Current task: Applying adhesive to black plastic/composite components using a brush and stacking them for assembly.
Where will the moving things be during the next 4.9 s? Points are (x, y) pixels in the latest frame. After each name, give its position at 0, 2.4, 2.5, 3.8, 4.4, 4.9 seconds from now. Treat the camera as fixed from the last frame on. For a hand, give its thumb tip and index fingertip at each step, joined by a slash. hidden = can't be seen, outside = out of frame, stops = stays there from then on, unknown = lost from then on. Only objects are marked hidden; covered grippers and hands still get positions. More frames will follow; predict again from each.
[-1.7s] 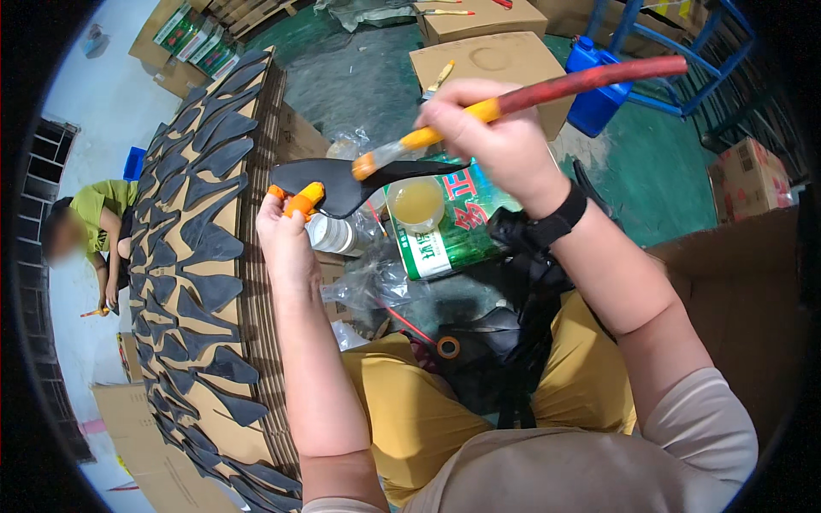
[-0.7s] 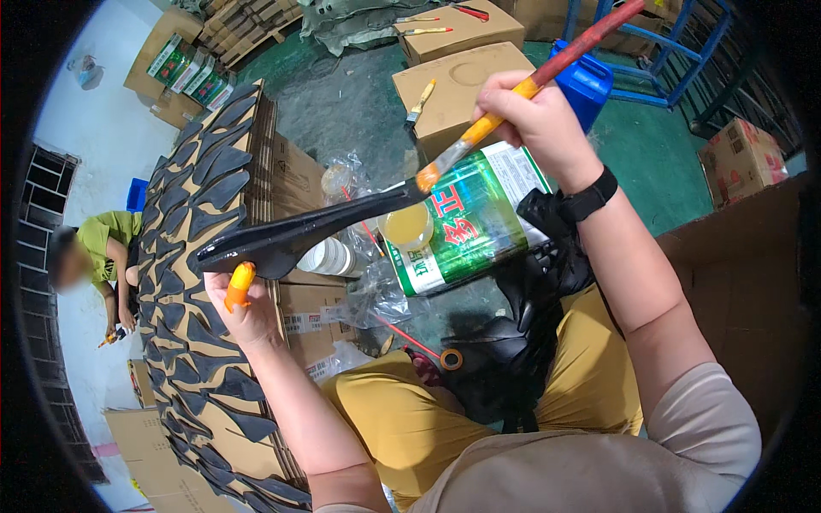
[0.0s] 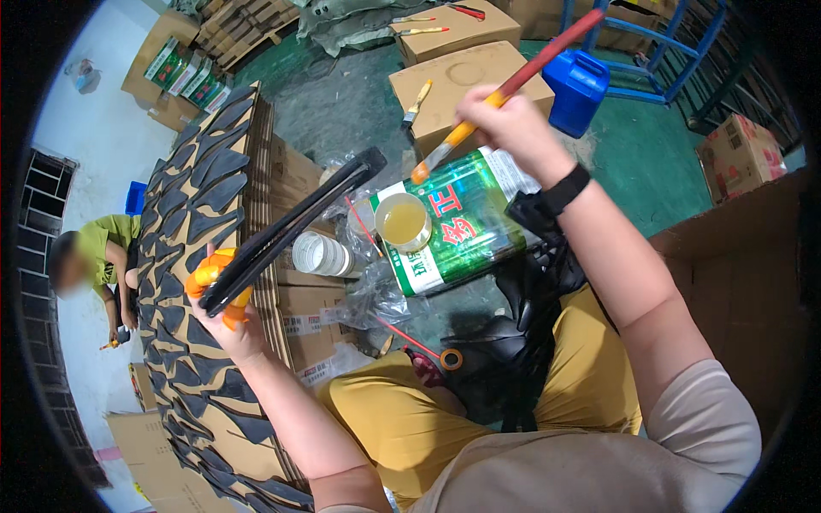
red and yellow long-handled brush: (505, 91) (507, 80) (512, 78) (576, 149) (519, 142) (571, 169)
black V-shaped component: (289, 228) (366, 240) (364, 239) (327, 173) (461, 130) (509, 171)
left hand: (227, 299)/(205, 261) (333, 291)/(319, 295) (327, 290)/(312, 295) (301, 221)/(287, 214) (437, 192)/(400, 155) (431, 247)/(430, 214)
right hand: (459, 114)/(462, 128) (462, 99)/(462, 115) (471, 93)/(472, 108) (520, 119)/(509, 126) (473, 160)/(493, 153) (543, 183)/(558, 161)

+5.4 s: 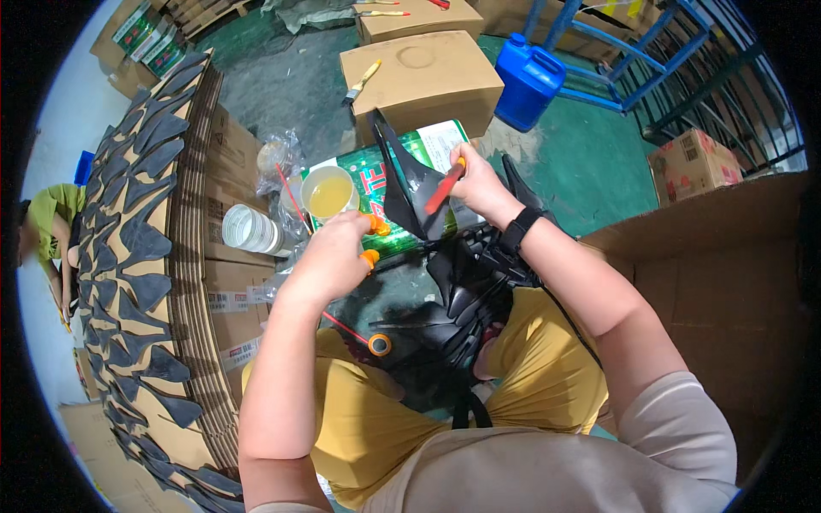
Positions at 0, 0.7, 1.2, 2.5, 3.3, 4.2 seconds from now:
red and yellow long-handled brush: (452, 177) (463, 185) (509, 91) (396, 149) (405, 151) (488, 196)
black V-shaped component: (408, 182) (428, 184) stops
left hand: (363, 255)/(374, 231) (396, 230)/(406, 222) (396, 242)/(395, 234) (413, 330)/(411, 326) (421, 329)/(422, 322) (432, 327)/(438, 314)
right hand: (440, 186)/(453, 166) (463, 185)/(467, 168) (464, 81)/(450, 94) (350, 171)/(352, 167) (387, 145)/(383, 150) (449, 210)/(450, 213)

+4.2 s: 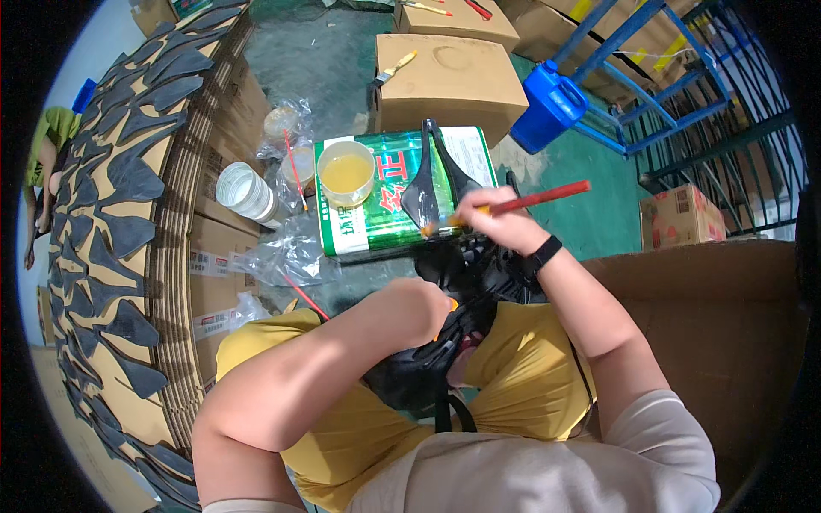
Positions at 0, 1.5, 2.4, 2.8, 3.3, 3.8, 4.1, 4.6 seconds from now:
red and yellow long-handled brush: (505, 206) (514, 205) (506, 223) (561, 186) (546, 214) (553, 224) (534, 209) (533, 204)
left hand: (427, 326)/(434, 313) (428, 321)/(429, 311) (423, 325)/(429, 306) (418, 323)/(424, 303) (419, 313)/(420, 298) (414, 309)/(419, 294) (411, 308)/(416, 293) (406, 306)/(415, 288)
right hand: (465, 213)/(464, 215) (475, 202)/(473, 202) (470, 219)/(469, 220) (527, 179)/(522, 185) (512, 220)/(513, 226) (517, 220)/(516, 226) (505, 200)/(506, 203) (508, 192)/(508, 199)

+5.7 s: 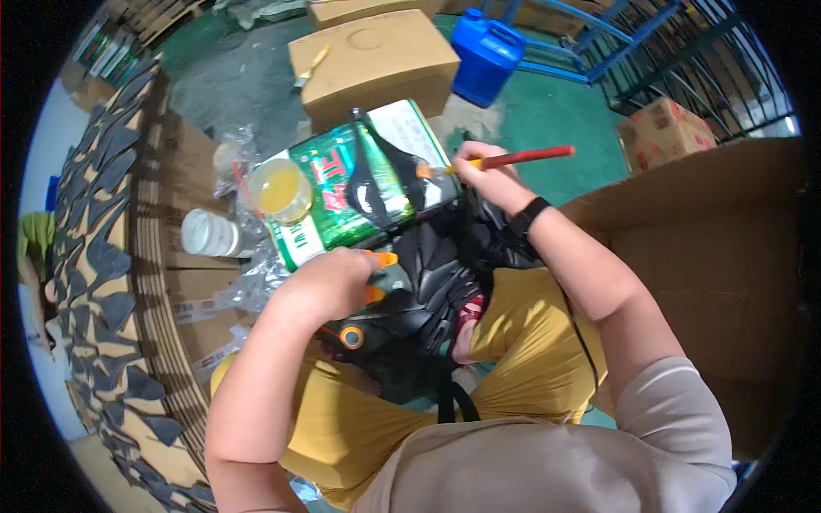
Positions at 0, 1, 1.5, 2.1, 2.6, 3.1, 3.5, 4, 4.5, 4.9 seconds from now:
red and yellow long-handled brush: (494, 162) (497, 100) (478, 109) (458, 120) (445, 136) (454, 150) (464, 110) (434, 47) (427, 38) (413, 48)
black V-shaped component: (378, 167) (378, 167) (382, 177) (357, 145) (164, 196) (103, 258) (88, 266) (86, 297) (108, 306) (75, 341)
left hand: (365, 294)/(379, 269) (328, 98)/(326, 87) (355, 114)/(344, 110) (295, 91)/(295, 73) (61, 266)/(67, 248) (64, 334)/(71, 320) (67, 372)/(73, 353) (69, 386)/(73, 369) (74, 367)/(80, 376) (79, 430)/(76, 420)
right hand: (470, 156)/(473, 165) (477, 109)/(463, 99) (470, 125)/(455, 115) (447, 129)/(433, 122) (436, 139)/(428, 135) (454, 137)/(449, 128) (465, 106)/(460, 99) (440, 56)/(437, 51) (436, 51)/(429, 43) (446, 49)/(443, 36)

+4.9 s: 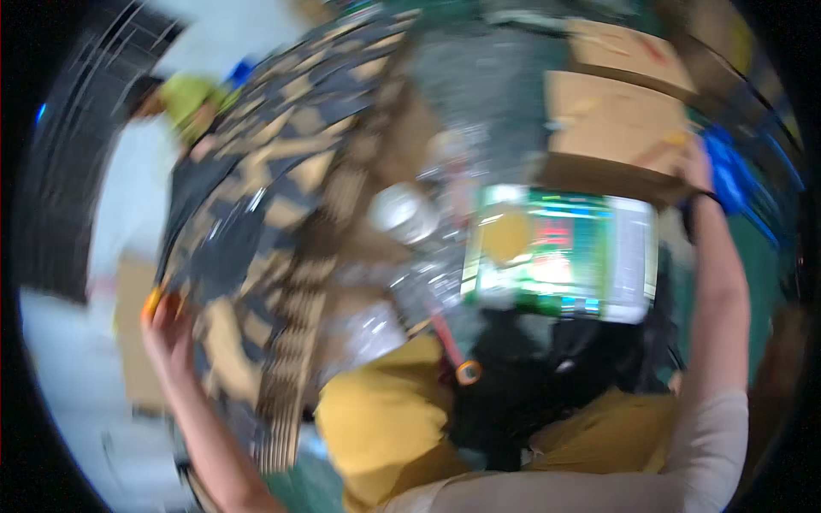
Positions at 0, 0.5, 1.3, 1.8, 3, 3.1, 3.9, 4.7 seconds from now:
black V-shaped component: (205, 231) (173, 335) (201, 322) (212, 331) (241, 350) (241, 350) (240, 357) (244, 348)
left hand: (157, 300)/(160, 292) (122, 373)/(131, 374) (206, 403)/(210, 399) (263, 390)/(265, 385) (290, 362)/(285, 357) (289, 362)/(284, 357) (283, 369)/(282, 364) (289, 386)/(289, 378)
right hand: (681, 152)/(682, 135) (692, 156)/(698, 137) (703, 171)/(715, 133) (740, 173)/(752, 118) (772, 260)/(790, 202) (771, 260)/(788, 203) (321, 385)/(330, 385) (284, 355)/(291, 357)

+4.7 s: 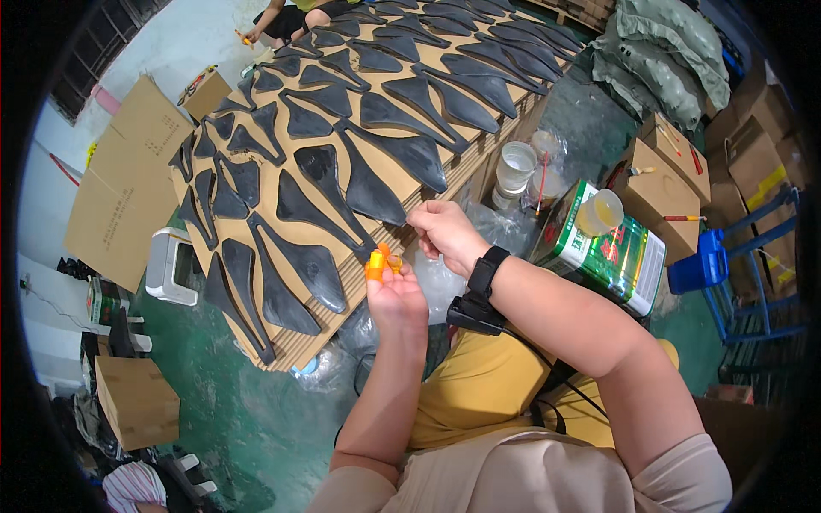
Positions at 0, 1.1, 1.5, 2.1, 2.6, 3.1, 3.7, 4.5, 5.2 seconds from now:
black V-shaped component: (322, 199) (332, 200) (332, 199) (244, 195) (261, 192) (293, 180) (328, 199) stops
left hand: (371, 260)/(376, 251) (362, 261)/(367, 255) (354, 259)/(359, 253) (324, 252)/(330, 246) (358, 248)/(363, 240) (377, 248)/(377, 242) (381, 251)/(379, 245) (380, 264)/(382, 251) (359, 274)/(381, 253)
right hand: (408, 217)/(414, 222) (420, 205)/(424, 213) (421, 207)/(425, 213) (424, 205)/(427, 212) (425, 204)/(427, 211) (428, 201)/(430, 208) (430, 200)/(433, 208) (430, 214)/(427, 219) (388, 251)/(395, 240)

